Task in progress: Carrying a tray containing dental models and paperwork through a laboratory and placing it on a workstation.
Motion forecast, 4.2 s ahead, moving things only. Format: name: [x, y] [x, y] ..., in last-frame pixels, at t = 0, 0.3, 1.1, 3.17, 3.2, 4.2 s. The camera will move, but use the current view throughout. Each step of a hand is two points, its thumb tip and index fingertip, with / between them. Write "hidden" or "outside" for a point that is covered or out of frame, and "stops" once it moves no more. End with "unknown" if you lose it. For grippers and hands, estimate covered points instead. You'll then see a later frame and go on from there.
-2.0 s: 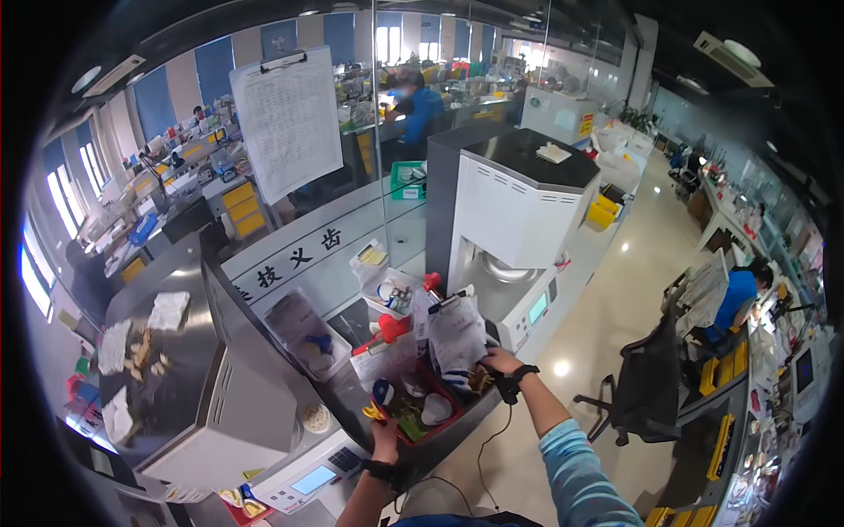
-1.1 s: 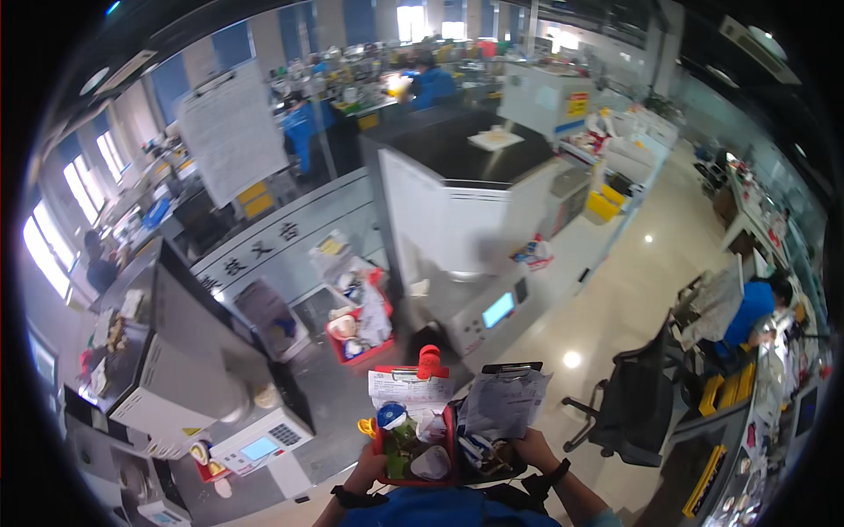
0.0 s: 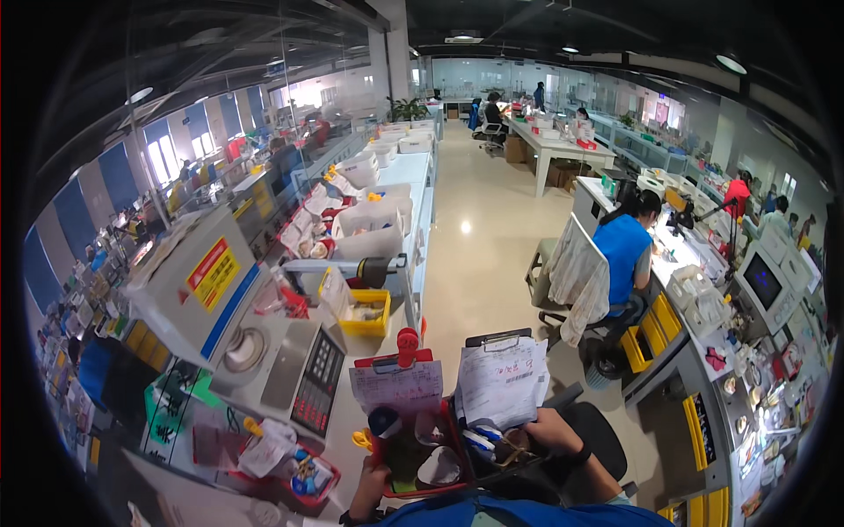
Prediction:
red tray with dental models and red clipboard: [413, 441] [428, 362] [482, 238] [496, 138] [495, 137] [514, 124]
black tray with dental models and red-marked paperwork: [501, 424] [502, 357] [526, 239] [515, 139] [515, 137] [526, 124]
left hand: [386, 470]/[387, 458] [404, 380]/[408, 379] [484, 240]/[491, 241] [489, 137]/[491, 139] [489, 137]/[490, 138] [508, 123]/[511, 124]
right hand: [524, 425]/[517, 421] [520, 355]/[515, 356] [538, 238]/[537, 242] [520, 138]/[522, 141] [520, 137]/[522, 140] [528, 126]/[530, 127]

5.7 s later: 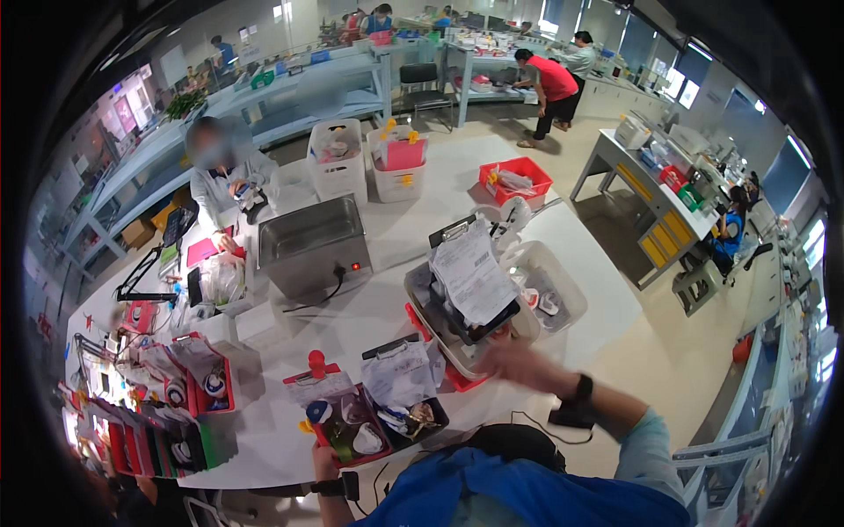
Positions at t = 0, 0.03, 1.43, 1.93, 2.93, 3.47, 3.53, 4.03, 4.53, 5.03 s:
red tray with dental models and red clipboard: [343, 420] [344, 417] [361, 406] [332, 377] [325, 374] [325, 371] [324, 371] [284, 365] hidden hidden
black tray with dental models and red-marked paperwork: [405, 401] [405, 401] [405, 401] [405, 401] [410, 377] [415, 395] [414, 395] [388, 401] [453, 325] [529, 304]
black tray covered by long barcoded form: [472, 283] [472, 283] [419, 355] [369, 399] [357, 410] [353, 418] [352, 418] [309, 415] [330, 272] [479, 236]
left hand: [333, 451]/[331, 434] [334, 449]/[332, 433] [354, 438]/[346, 416] [331, 432]/[329, 421] [330, 438]/[332, 422] [314, 426]/[331, 419] [315, 426]/[331, 420] [287, 434]/[296, 421] [285, 297]/[290, 275] [446, 217]/[455, 235]
right hand: [491, 380]/[472, 382] [503, 354]/[486, 356] [462, 381]/[451, 385] [387, 439]/[379, 438] [432, 376]/[426, 372] [425, 390]/[426, 386] [426, 393]/[428, 391] [414, 400]/[412, 397] [466, 353]/[459, 340] [529, 344]/[525, 337]

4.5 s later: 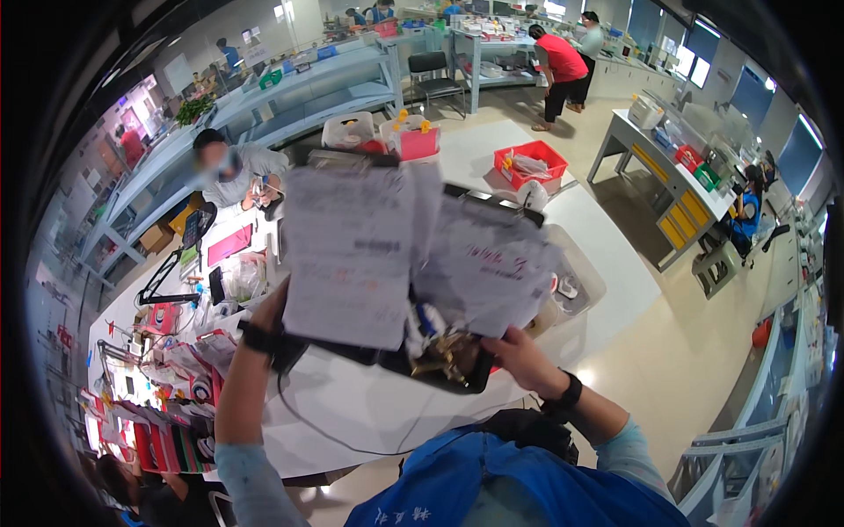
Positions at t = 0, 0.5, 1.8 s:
black tray with dental models and red-marked paperwork: [464, 316] [540, 297] [545, 311]
black tray covered by long barcoded form: [346, 270] [489, 225] [472, 277]
left hand: [303, 297]/[307, 275] [456, 209]/[467, 226] [435, 263]/[452, 272]
right hand: [481, 342]/[475, 329] [544, 331]/[540, 325] [555, 316]/[544, 323]

